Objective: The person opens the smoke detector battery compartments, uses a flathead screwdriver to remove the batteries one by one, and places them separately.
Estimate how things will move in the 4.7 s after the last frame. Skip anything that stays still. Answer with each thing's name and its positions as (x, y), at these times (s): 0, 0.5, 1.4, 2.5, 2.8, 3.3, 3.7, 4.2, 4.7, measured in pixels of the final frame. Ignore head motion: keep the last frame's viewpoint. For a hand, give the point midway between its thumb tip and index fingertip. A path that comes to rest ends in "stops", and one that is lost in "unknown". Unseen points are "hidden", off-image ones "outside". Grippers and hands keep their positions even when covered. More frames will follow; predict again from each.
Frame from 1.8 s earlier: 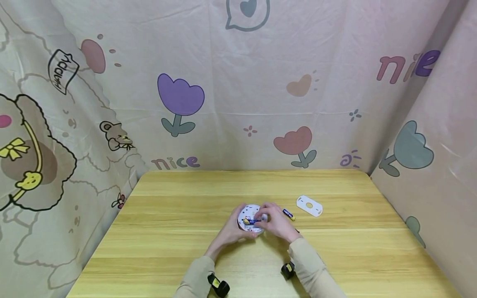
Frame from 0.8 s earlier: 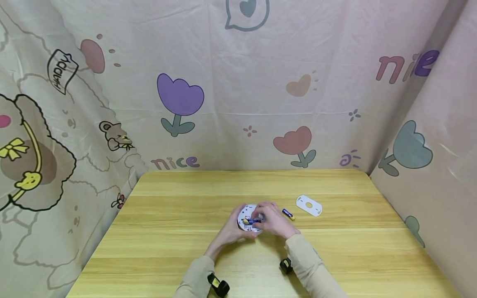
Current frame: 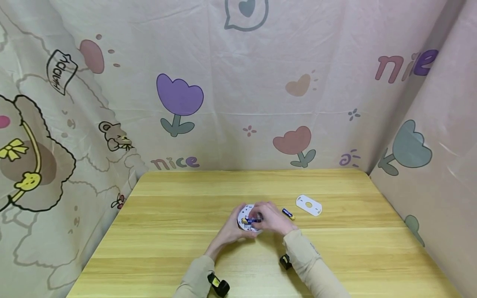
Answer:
blue and yellow battery: (249, 221) (249, 221) (248, 219) (255, 209) (257, 207) (266, 204) (272, 204) (287, 204) (293, 208)
right hand: (246, 226) (245, 226) (245, 224) (251, 214) (255, 211) (265, 208) (272, 207) (286, 208) (293, 211)

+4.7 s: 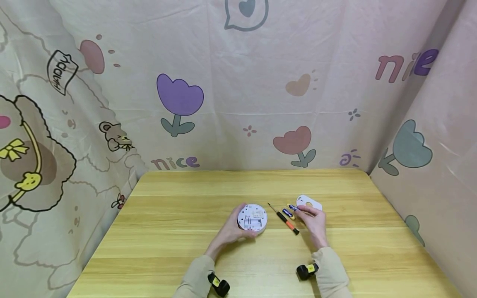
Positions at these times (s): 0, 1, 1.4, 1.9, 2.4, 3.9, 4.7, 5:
right hand: (293, 210) (294, 216) (293, 216) (293, 216) (295, 213) (312, 209) stops

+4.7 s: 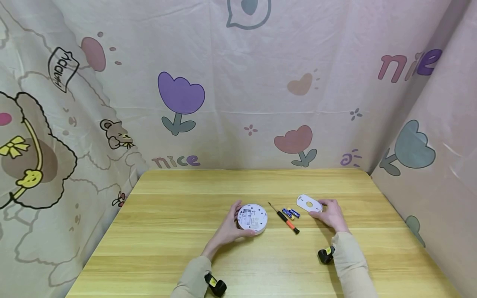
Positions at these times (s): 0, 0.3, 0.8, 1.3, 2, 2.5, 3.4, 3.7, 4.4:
white oval mounting plate: (309, 204) (309, 205) (311, 205) (312, 204) (300, 198) (286, 200) (265, 211) (259, 213) (253, 218)
right hand: (313, 210) (312, 212) (313, 211) (313, 210) (303, 204) (287, 208) (265, 217) (261, 219) (255, 222)

